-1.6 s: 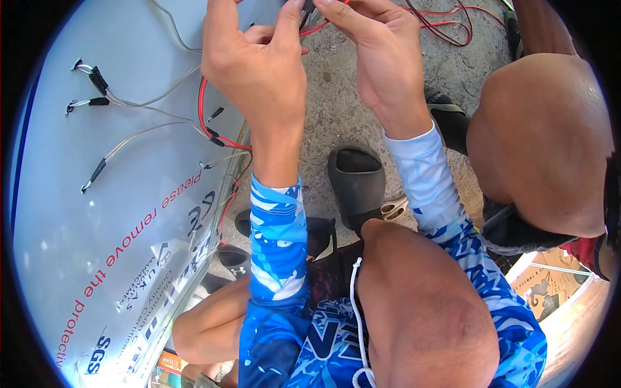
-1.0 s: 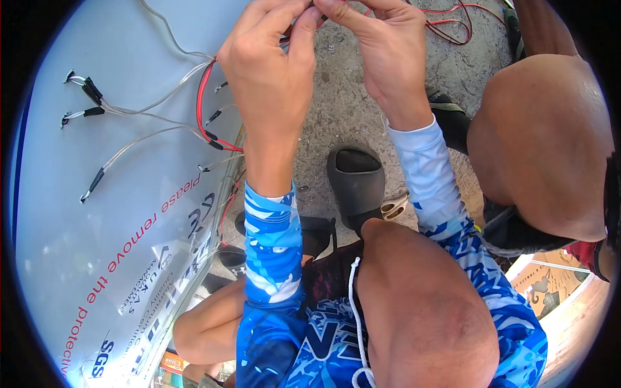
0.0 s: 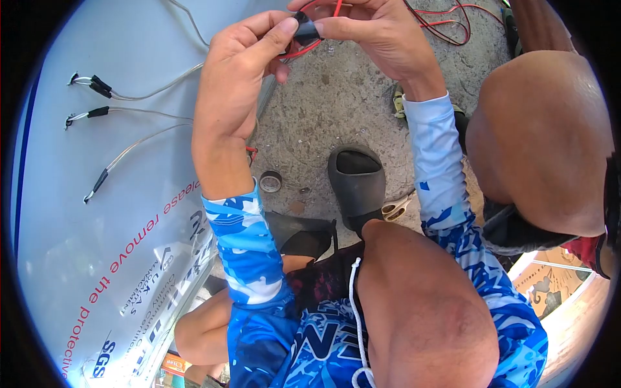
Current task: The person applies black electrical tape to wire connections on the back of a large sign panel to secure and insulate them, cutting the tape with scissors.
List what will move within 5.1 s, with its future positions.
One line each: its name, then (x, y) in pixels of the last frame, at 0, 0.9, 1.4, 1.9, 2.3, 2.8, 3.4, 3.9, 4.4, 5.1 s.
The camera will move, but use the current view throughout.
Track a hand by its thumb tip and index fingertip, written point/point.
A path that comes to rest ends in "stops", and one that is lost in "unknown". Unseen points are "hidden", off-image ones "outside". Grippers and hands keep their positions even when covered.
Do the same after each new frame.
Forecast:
red and black wire bundle: (309, 47) (313, 37) (312, 38) (301, 38) (296, 35) (295, 37) (303, 30) (310, 36) (308, 39) (308, 26)
strip of black electrical tape: (306, 29) (306, 21) (287, 14) (290, 12) (286, 10) (281, 9) (286, 6) (296, 10) (300, 13) (303, 10)
left hand: (297, 23)/(305, 28) (300, 21)/(276, 3) (287, 13)/(269, 6) outside outside outside outside outside outside (274, 4)/outside
right hand: (315, 17)/(290, 5) outside outside/(299, 2) (308, 6)/(294, 6) (310, 3)/(298, 4) (304, 6)/(296, 9) outside (313, 2)/(308, 4) (303, 8)/(301, 6) (316, 1)/outside

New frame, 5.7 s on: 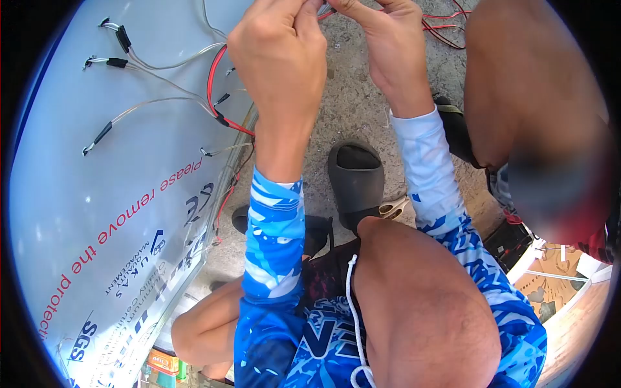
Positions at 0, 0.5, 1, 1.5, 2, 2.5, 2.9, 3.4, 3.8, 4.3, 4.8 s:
red and black wire bundle: (325, 15) (308, 27) outside (314, 13) (335, 18) outside outside outside outside (307, 1) (304, 0)
strip of black electrical tape: (315, 3) (312, 6) (305, 8) outside (322, 0) outside outside outside outside outside outside
left hand: outside (293, 1)/(301, 3) outside outside (327, 16)/(323, 7) outside outside outside outside outside outside

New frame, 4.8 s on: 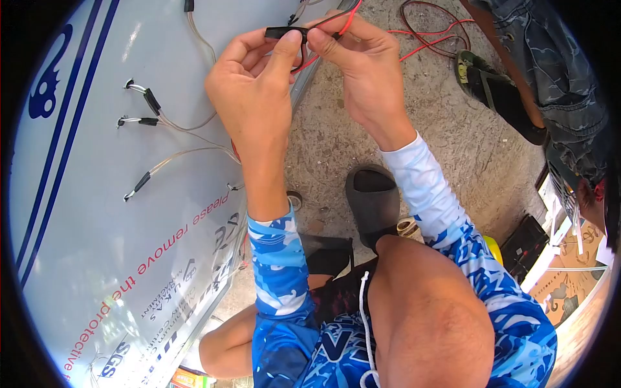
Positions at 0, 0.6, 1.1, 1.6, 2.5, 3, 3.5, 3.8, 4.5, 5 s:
red and black wire bundle: (307, 56) (312, 51) (318, 46) (319, 58) (314, 53) (307, 60) (295, 57) (297, 58) (308, 54) (311, 54)
strip of black electrical tape: (285, 33) (304, 30) (316, 33) (321, 48) (300, 41) (295, 44) (280, 43) (284, 38) (296, 25) (291, 22)
left hand: (293, 29)/(283, 29) (304, 30)/(285, 31) (310, 31)/(305, 31) (307, 36)/(310, 39) (293, 50)/(290, 48) (279, 47)/(280, 40) (265, 46)/(263, 41) (269, 37)/(266, 37) (283, 33)/(279, 37) (286, 26)/(282, 29)
right hand: (311, 38)/(309, 30) (314, 37)/(313, 27) (315, 29)/(304, 14) (322, 38)/(305, 20) (313, 37)/(294, 32) (307, 37)/(297, 38) (290, 48)/(286, 40) (294, 41)/(289, 30) (300, 32)/(318, 13) (305, 22)/(328, 1)

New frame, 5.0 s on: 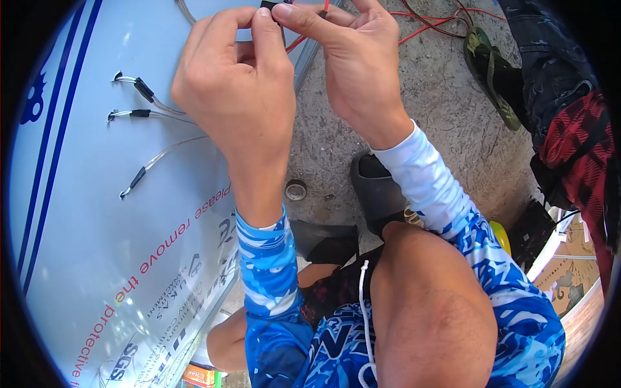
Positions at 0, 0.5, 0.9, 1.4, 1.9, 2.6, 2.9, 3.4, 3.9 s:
red and black wire bundle: (296, 38) (307, 36) (308, 38) (306, 40) (305, 33) (311, 39) (312, 34) (302, 25) (316, 22)
strip of black electrical tape: (271, 6) (283, 5) (291, 5) (295, 11) (300, 17) (296, 15) (294, 14) (291, 12) hidden
left hand: (264, 11)/(261, 15) (279, 10)/(272, 18) (277, 17)/(268, 24) (285, 15)/(279, 10) (299, 13)/(307, 15) (299, 26)/(301, 21) (301, 22)/(299, 20) (294, 22)/(282, 16) (299, 26)/(300, 11)
right hand: (284, 5)/outside (299, 3)/outside (307, 3)/outside (299, 11)/outside (312, 3)/outside (299, 9)/outside (305, 4)/outside (362, 152)/(371, 134) (357, 189)/(358, 184)

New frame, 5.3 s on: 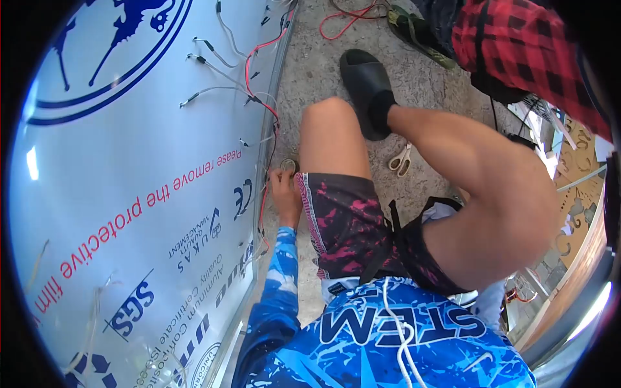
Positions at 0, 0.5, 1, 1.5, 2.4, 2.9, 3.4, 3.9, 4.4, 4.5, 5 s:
roll of black electrical tape: (288, 167) (291, 156) (394, 97) (450, 76) (411, 85) (442, 99) (429, 104) (387, 108) (363, 101) (356, 121) (325, 148)
left hand: (296, 176)/(293, 171) (295, 154)/(292, 159) (451, 126)/(405, 87) (502, 124)/(485, 85) (447, 124)/(450, 91) (472, 149)/(480, 123) (462, 164)/(460, 137) (425, 165)/(420, 133) (397, 138)/(378, 96) (383, 142)/(366, 100) (360, 166)/(340, 128)
right hand: (418, 165)/(389, 121) (539, 211)/(531, 182) (543, 149)/(551, 109) (532, 106)/(560, 48) (502, 112)/(525, 58) (533, 126)/(556, 94) (521, 143)/(553, 97) (496, 115)/(517, 95) (521, 112)/(514, 73) (500, 112)/(482, 78) (375, 151)/(402, 99)

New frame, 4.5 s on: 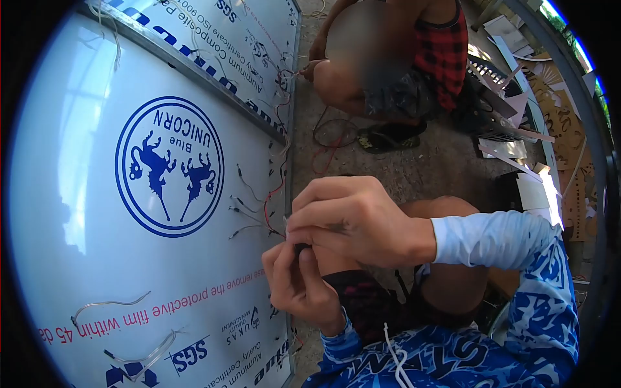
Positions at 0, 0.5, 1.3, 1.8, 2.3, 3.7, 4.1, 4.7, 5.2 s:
roll of black electrical tape: (299, 242) (299, 254) (278, 243) (290, 250) (284, 250) (289, 237) (282, 241) (279, 245) (291, 237)
left hand: (304, 248)/(296, 236) (304, 257)/(294, 246) (299, 257)/(283, 248) (304, 263)/(291, 253) (306, 264)/(291, 253) (311, 249)/(296, 241) (305, 251)/(287, 243) (304, 255)/(286, 247) (309, 253)/(293, 239)
right hand: (303, 235)/(300, 229) (310, 251)/(303, 234) (295, 246)/(285, 236) (307, 239)/(298, 240) (299, 238)/(292, 238) (300, 244)/(306, 229) (301, 260)/(290, 224) (296, 254)/(274, 231) (307, 241)/(300, 233)

